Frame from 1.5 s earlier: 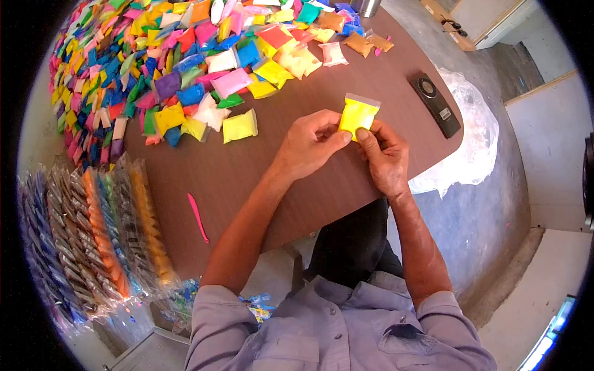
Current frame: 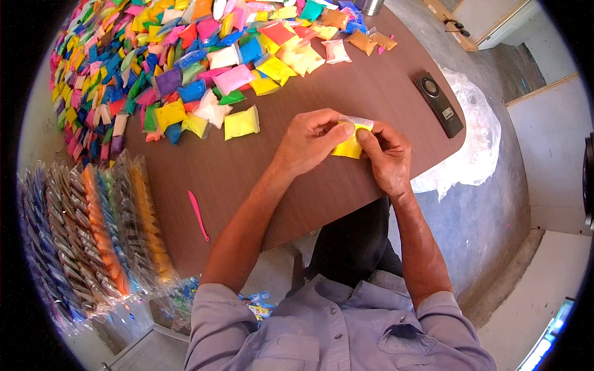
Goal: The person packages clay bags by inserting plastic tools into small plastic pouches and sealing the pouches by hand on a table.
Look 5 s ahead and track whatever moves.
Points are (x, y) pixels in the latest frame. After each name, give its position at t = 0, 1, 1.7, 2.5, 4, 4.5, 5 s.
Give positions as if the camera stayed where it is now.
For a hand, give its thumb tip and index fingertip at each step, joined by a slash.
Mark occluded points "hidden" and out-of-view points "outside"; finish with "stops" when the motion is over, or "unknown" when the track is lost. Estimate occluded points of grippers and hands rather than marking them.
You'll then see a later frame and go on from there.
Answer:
yellow clay pouch: (351, 139) (352, 149) (346, 147) (351, 160) (345, 144) (342, 133) (341, 129)
left hand: (351, 129)/(348, 133) (353, 130)/(350, 132) (346, 129)/(340, 134) (348, 147)/(346, 146) (347, 149)/(345, 150) stops
right hand: (362, 133)/(356, 128) (366, 134)/(362, 131) (359, 134)/(356, 137) (357, 141)/(352, 140) (354, 148)/(350, 140) (354, 145)/(348, 139) (358, 144)/(352, 134)

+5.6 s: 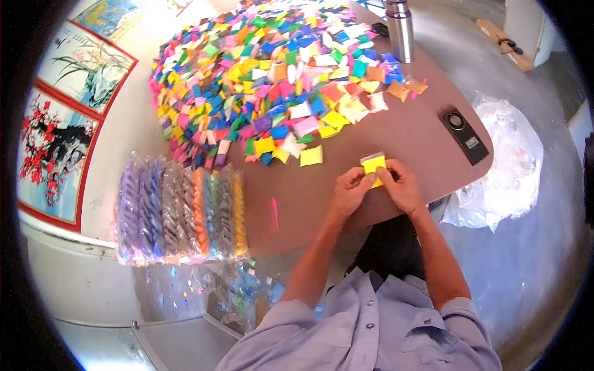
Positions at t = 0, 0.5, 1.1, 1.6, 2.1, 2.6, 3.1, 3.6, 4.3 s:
yellow clay pouch: (374, 169) (377, 176) (377, 182) (378, 184) (373, 183) (371, 179) (365, 193) stops
pink plastic clay knife: (276, 214) (276, 214) (276, 214) (276, 214) (276, 214) (275, 210) (295, 211) (324, 206) (362, 190)
left hand: (371, 175)/(372, 173) (372, 176)/(372, 177) (370, 174)/(371, 173) (370, 175)/(371, 171) (358, 175)/(360, 172) (275, 216)/(270, 215) (286, 218)/(284, 218) (319, 212)/(316, 209) (360, 193)/(358, 189)
right hand: (377, 172)/(376, 169) (379, 172)/(378, 170) (380, 172)/(379, 172) (381, 170)/(380, 168) (379, 169)/(377, 165) (377, 191)/(376, 175) (374, 207)/(371, 193) stops

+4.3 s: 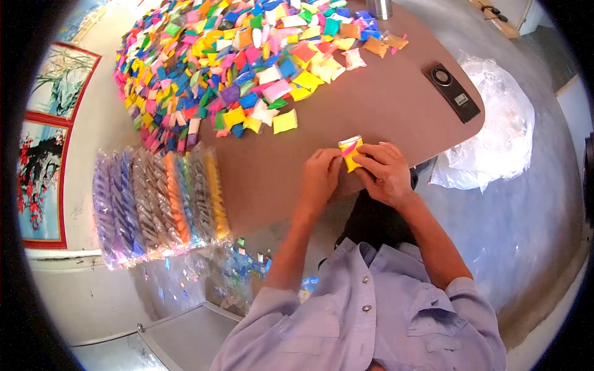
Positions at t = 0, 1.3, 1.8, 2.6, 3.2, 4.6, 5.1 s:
pink plastic clay knife: (344, 153) (332, 151) (343, 154) (334, 147) (329, 156) (344, 172) (343, 164)
left hand: (341, 156)/(340, 152) (327, 153)/(326, 152) (337, 158)/(335, 156) (331, 148)/(328, 147) (327, 161)/(324, 162) (340, 179)/(336, 177) (337, 170)/(334, 169)

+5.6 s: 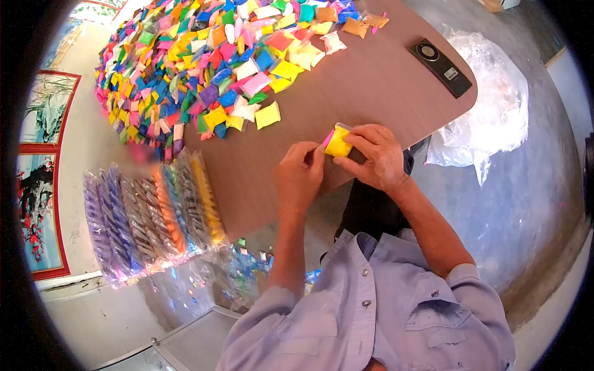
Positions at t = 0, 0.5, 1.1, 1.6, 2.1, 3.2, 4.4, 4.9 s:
pink plastic clay knife: (325, 143) (330, 150) (337, 146) (336, 131) (337, 124) (322, 136) (324, 147) (314, 154)
left hand: (318, 147)/(316, 147) (326, 156)/(324, 154) (331, 148)/(330, 145) (327, 134)/(327, 132) (330, 124)/(327, 122) (318, 139)/(314, 138) (319, 152)/(315, 153) (312, 160)/(309, 162)

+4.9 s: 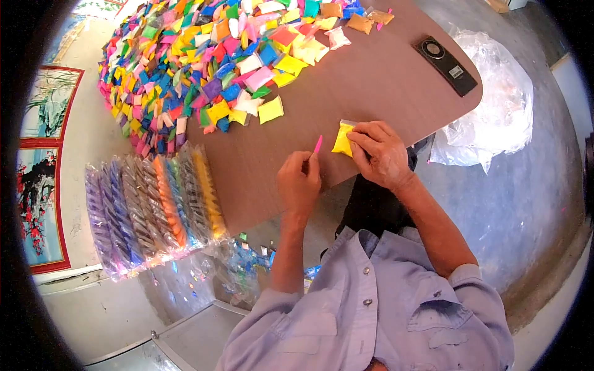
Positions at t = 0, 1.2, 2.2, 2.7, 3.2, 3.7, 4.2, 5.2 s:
yellow clay pouch: (344, 138) (342, 140) (339, 139) (336, 138) (340, 131) (341, 124) (342, 120) (345, 119)
pink plastic clay knife: (316, 149) (307, 153) (314, 137) (321, 142) (331, 118) (335, 107) (328, 106) (323, 107)
left hand: (314, 155)/(311, 157) (305, 161)/(302, 162) (310, 144)/(307, 144) (317, 148)/(313, 146) (324, 121)/(321, 119) (326, 105)/(321, 108) (321, 107)/(315, 107) (322, 109)/(315, 111)
right hand: (354, 147)/(354, 136) (351, 145)/(352, 134) (351, 141)/(349, 134) (339, 158)/(337, 144) (356, 143)/(349, 132) (356, 133)/(348, 126) (359, 133)/(351, 126) (358, 131)/(354, 126)

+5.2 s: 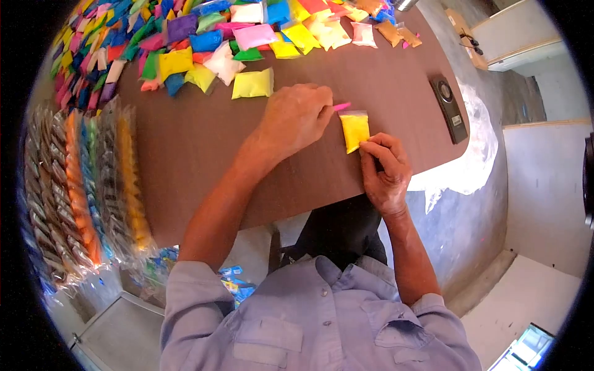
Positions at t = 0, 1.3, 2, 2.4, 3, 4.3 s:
pink plastic clay knife: (336, 108) (354, 116) (350, 130) (345, 121) (346, 120) (338, 84)
left hand: (333, 110)/(324, 108) (345, 114)/(336, 112) (342, 127)/(333, 123) (338, 124)/(329, 120) (335, 121)/(327, 116) (332, 86)/(326, 92)
right hand: (364, 150)/(366, 144) (363, 150)/(371, 139) (358, 144)/(362, 138) (359, 142)/(364, 138) (358, 141)/(365, 137) (359, 147)/(362, 129)

